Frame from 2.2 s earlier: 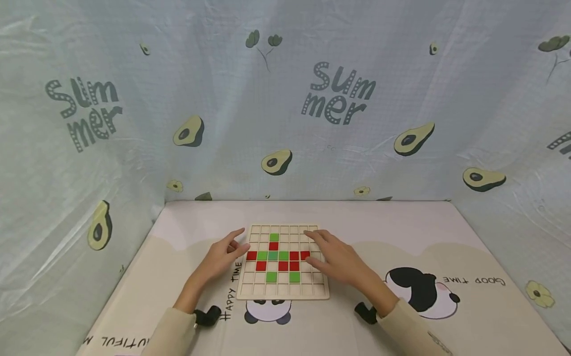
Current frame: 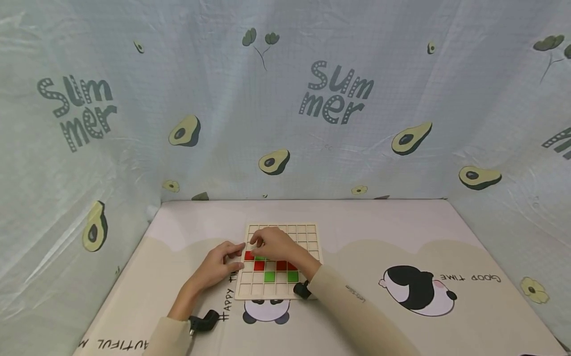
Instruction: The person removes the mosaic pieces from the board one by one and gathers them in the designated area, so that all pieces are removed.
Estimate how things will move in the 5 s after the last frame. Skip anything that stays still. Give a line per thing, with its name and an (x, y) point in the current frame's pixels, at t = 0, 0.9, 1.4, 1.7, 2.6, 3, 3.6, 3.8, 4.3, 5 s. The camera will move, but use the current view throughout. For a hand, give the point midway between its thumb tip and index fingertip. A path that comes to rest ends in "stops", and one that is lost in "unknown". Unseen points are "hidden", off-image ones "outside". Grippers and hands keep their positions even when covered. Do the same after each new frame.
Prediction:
red square mosaic tile: (249, 256) (248, 256) (248, 255) (249, 255) (250, 254) (261, 247) (286, 239) (296, 235) (321, 227) (338, 227)
right hand: (247, 249) (246, 256) (246, 255) (245, 255) (247, 250) (257, 243) (283, 235) (293, 232) (319, 224) (336, 223)

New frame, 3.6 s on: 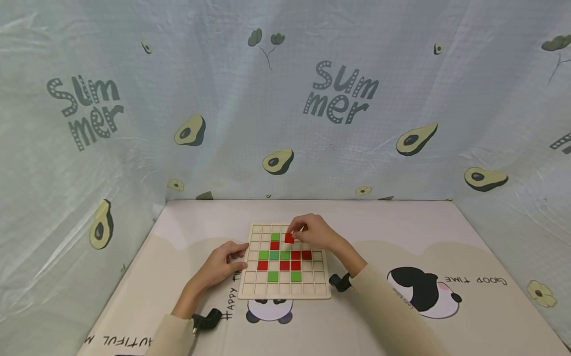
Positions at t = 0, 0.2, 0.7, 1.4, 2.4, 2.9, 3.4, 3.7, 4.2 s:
red square mosaic tile: (289, 238) (299, 235) (324, 227) (341, 228) stops
right hand: (287, 234) (297, 232) (322, 224) (339, 224) (339, 228) stops

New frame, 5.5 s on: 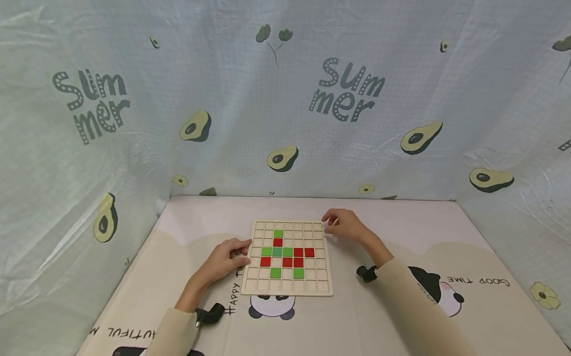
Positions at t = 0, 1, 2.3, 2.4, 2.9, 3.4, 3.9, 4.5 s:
right hand: (320, 226) (287, 225) (275, 233) stops

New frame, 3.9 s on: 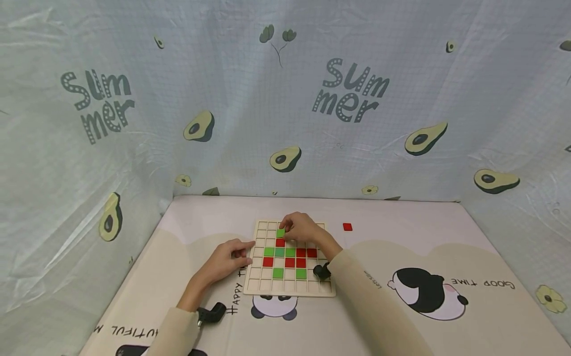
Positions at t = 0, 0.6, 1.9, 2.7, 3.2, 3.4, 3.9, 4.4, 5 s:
green square mosaic tile: (281, 233) (283, 231) (328, 224) (357, 222) (364, 225) stops
right hand: (277, 234) (278, 232) (325, 226) (354, 222) (361, 225) stops

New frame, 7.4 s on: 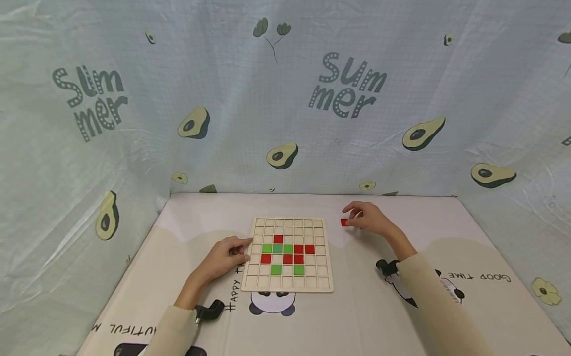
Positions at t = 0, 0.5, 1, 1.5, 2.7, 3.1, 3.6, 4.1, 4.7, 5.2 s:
right hand: (341, 218) (320, 218) (297, 226) (281, 233) (275, 236) stops

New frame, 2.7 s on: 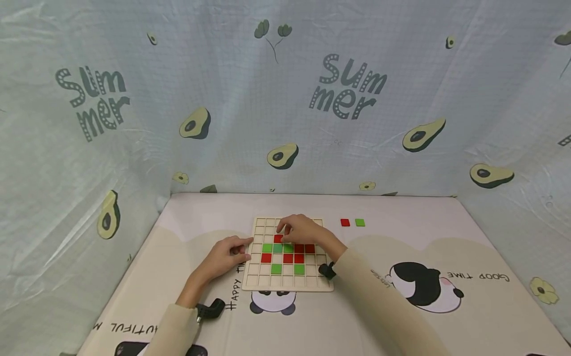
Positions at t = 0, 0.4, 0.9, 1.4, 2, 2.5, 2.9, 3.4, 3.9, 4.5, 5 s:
red square mosaic tile: (278, 238) (278, 239) (278, 239) (278, 239) (277, 238) (278, 237) (279, 236) (288, 230) (303, 227) (331, 217) (356, 213)
right hand: (275, 237) (274, 238) (275, 239) (275, 237) (273, 238) (274, 239) (274, 237) (283, 232) (299, 228) (328, 220) (352, 216)

